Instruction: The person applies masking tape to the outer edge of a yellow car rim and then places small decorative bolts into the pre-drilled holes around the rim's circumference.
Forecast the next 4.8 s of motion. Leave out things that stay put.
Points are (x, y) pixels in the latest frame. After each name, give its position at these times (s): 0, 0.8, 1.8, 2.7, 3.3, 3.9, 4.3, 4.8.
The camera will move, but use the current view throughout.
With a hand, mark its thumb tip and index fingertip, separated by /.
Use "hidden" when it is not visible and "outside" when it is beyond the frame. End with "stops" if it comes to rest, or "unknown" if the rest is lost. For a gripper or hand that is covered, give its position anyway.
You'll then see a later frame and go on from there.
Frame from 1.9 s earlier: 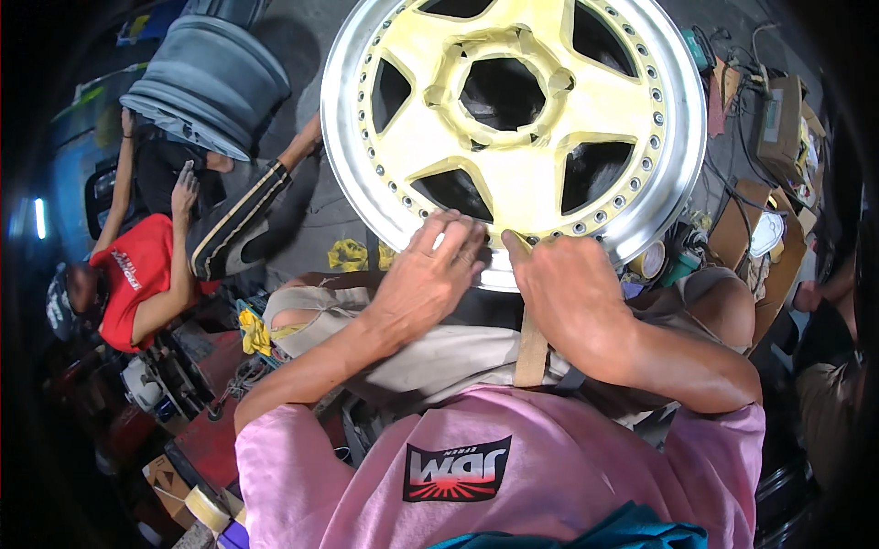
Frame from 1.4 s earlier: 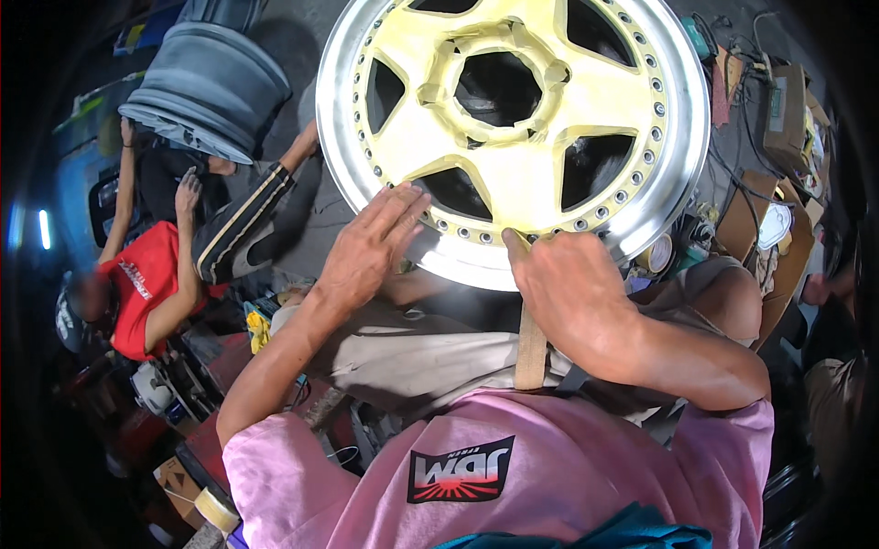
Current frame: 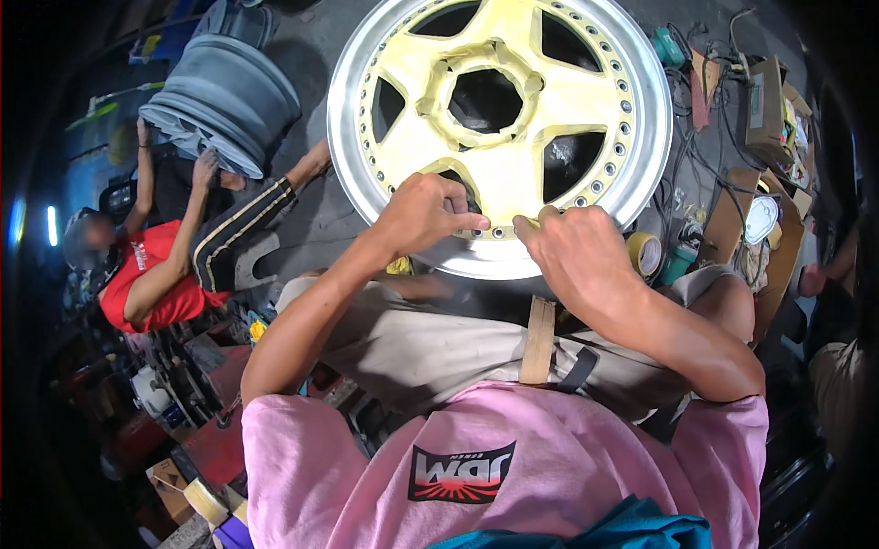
small cutter blade: (536, 220) hidden (721, 32) hidden hidden hidden hidden hidden
thin, nearly empty tape roll: hidden hidden hidden (653, 322) (688, 253) (678, 248) stops
left hand: (480, 228)/(455, 220) (472, 224)/(462, 219) (447, 236)/(456, 219) (283, 272)/(292, 261) (253, 318)/(265, 309) (266, 311)/(278, 309) (272, 306)/(281, 307) (279, 310)/(287, 318)

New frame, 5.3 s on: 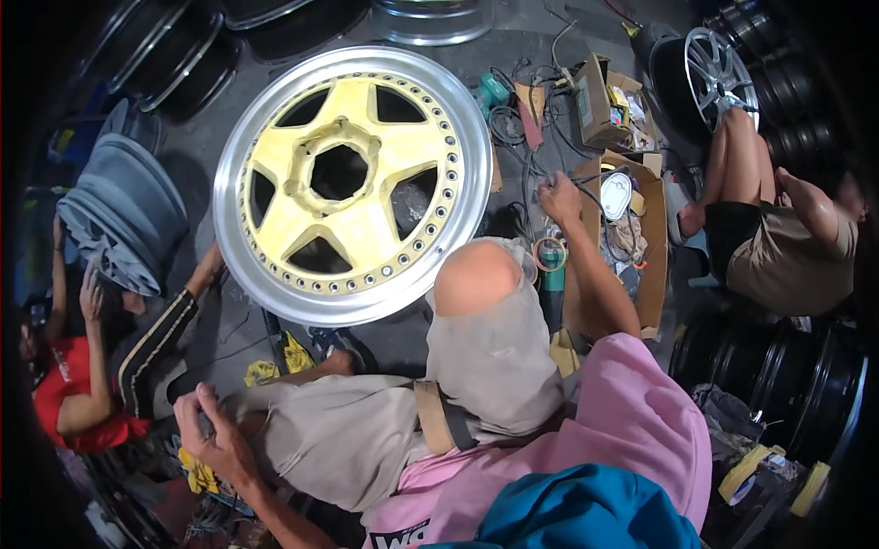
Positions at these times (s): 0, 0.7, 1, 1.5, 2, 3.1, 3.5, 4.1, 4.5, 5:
small cutter blade: hidden hidden hidden (737, 304) (735, 359) (581, 303) (550, 304) (517, 377) hidden hidden
clear plastic blade case: (545, 184) (661, 235) (716, 266) (690, 272) (685, 337) (491, 331) (471, 319) (474, 334) (467, 324) (471, 329)
left hand: (204, 391)/(210, 400) (562, 342)/(539, 322) (597, 380)/(573, 352) (553, 354)/(547, 334) (532, 278)/(516, 271) (490, 336)/(482, 327) (463, 325)/(458, 315) (463, 334)/(466, 324) (455, 326)/(462, 322) (455, 328)/(459, 325)
right hand: (542, 182)/(554, 180) (679, 233)/(676, 219) (732, 269)/(730, 251) (719, 269)/(717, 252) (713, 332)/(716, 309) (573, 311)/(576, 289) (535, 302)/(524, 277) (499, 374)/(503, 356) (495, 377)/(492, 364) (492, 374)/(492, 359)

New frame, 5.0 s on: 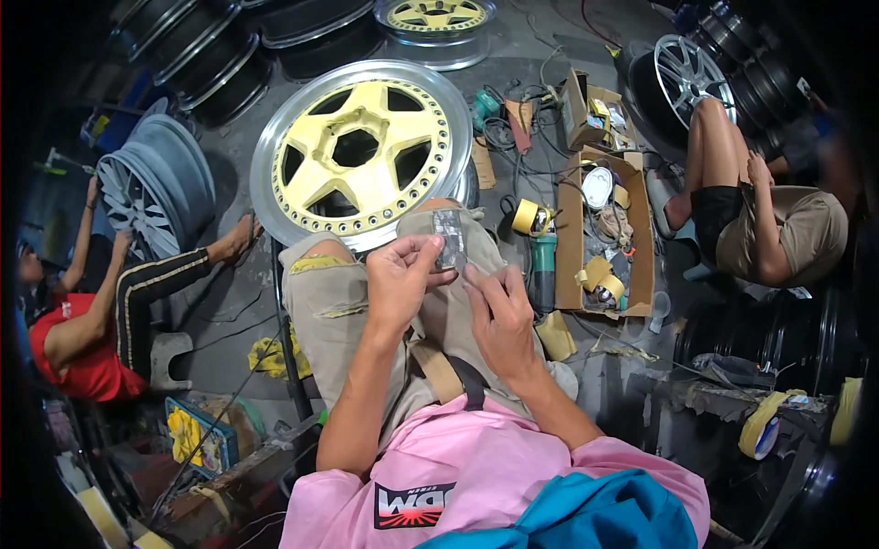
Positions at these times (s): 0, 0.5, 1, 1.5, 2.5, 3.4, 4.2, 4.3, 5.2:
clear plastic blade case: (449, 240) (447, 242) (448, 242) (449, 240) (450, 236) (456, 237) (466, 236) (463, 237) (474, 239)
left hand: (435, 238)/(441, 243) (433, 239)/(440, 245) (435, 242)/(441, 245) (440, 240)/(446, 243) (443, 238)/(449, 240) (446, 237)/(454, 240) (456, 238)/(463, 239) (455, 237)/(462, 238) (462, 240)/(470, 240)
right hand: (470, 285)/(467, 263) (464, 284)/(465, 263) (469, 286)/(468, 265) (470, 280)/(467, 261) (473, 279)/(471, 261) (484, 261)/(487, 248) (485, 254)/(492, 248) (485, 257)/(491, 253) (492, 260)/(495, 258)

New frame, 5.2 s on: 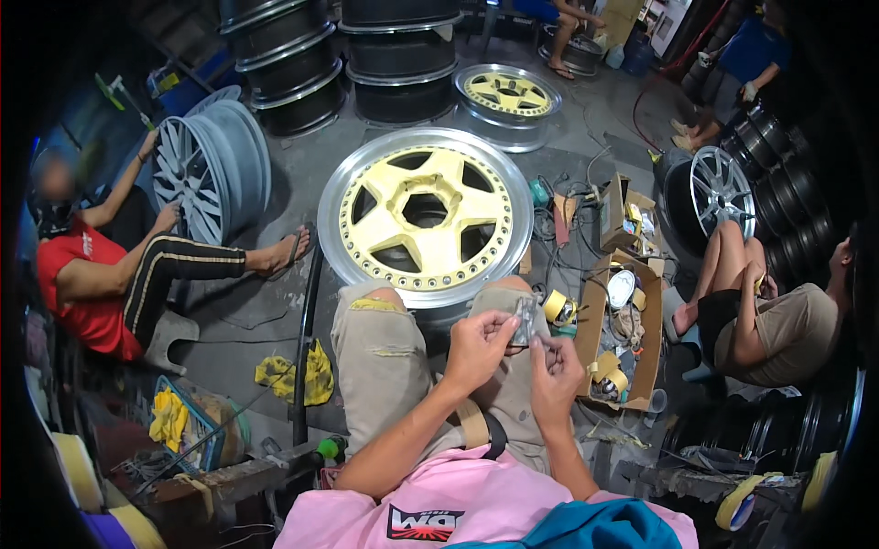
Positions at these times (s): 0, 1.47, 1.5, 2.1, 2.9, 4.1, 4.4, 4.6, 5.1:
clear plastic blade case: (525, 321) (514, 319) (514, 319) (587, 293) (601, 206) hidden hidden hidden hidden
left hand: (515, 320)/(520, 321) (505, 319)/(508, 321) (504, 319)/(508, 320) (472, 321)/(478, 315) (384, 198)/(372, 202) (408, 201)/(377, 182) stops
right hand: (536, 342)/(538, 341) (533, 346)/(539, 345) (542, 337)/(550, 335) (575, 307)/(573, 310) (610, 195)/(600, 200) (436, 189)/(429, 182) (435, 192)/(419, 187) (440, 194)/(417, 186) (429, 193)/(423, 191)

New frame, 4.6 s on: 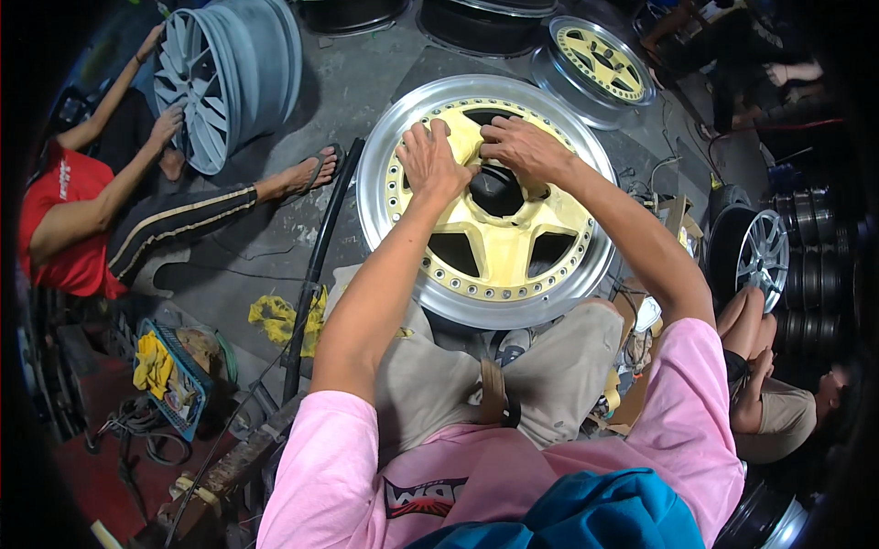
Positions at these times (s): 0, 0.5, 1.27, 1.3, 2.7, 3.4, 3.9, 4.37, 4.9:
small cutter blade: (482, 154) (482, 156) (495, 153) (495, 155) (544, 159) (550, 156) (538, 154) (498, 168) (507, 167)
left hand: (473, 167)/(444, 130) (473, 167)/(445, 131) (473, 164)/(444, 132) (477, 161)/(448, 131) (495, 161)/(497, 165) (483, 156)/(491, 155) (484, 159)/(495, 152) (424, 127)/(437, 129) (436, 117)/(447, 120)
right hand: (514, 170)/(491, 154) (502, 165)/(495, 161) (511, 167)/(505, 160) (514, 165)/(508, 158) (545, 168)/(545, 161) (537, 157)/(538, 155) (511, 143)/(508, 149) (485, 171)/(489, 180) (489, 170)/(491, 183)

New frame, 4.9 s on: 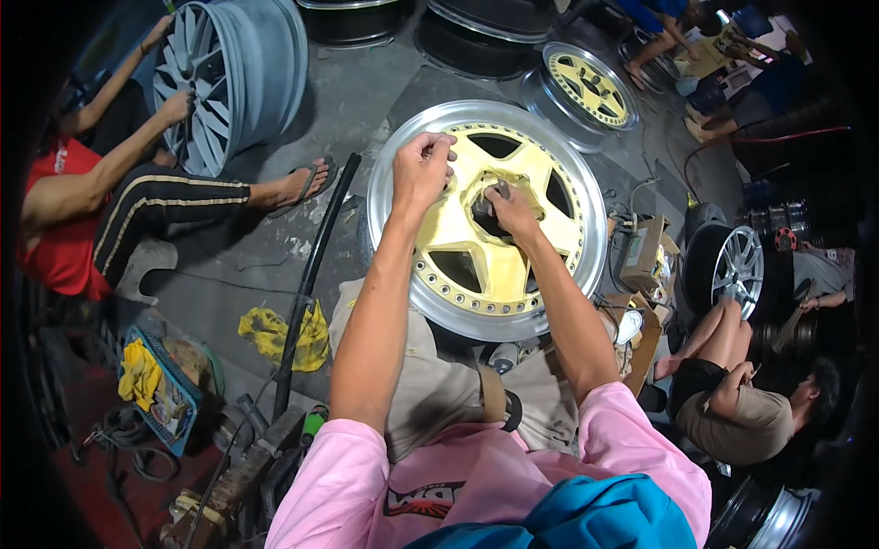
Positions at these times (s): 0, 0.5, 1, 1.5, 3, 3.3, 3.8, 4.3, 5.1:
small cutter blade: (501, 189) (503, 186) (505, 179) (529, 186) (517, 195) (518, 202) (539, 196) (607, 233) (640, 249)
left hand: (446, 141)/(453, 143) (447, 141)/(452, 143) (449, 145)/(450, 146) (501, 219)/(494, 216) (526, 262)/(522, 234) (528, 259)/(525, 229) (534, 246)/(526, 221) (511, 212)/(498, 207) (505, 207)/(497, 215)
right hand: (485, 191)/(485, 203) (484, 186)/(490, 201) (482, 184)/(496, 199) (537, 192)/(531, 186) (530, 203)/(524, 199) (526, 209)/(525, 203) (540, 206)/(538, 195) (598, 239)/(601, 224) (637, 264)/(641, 246)

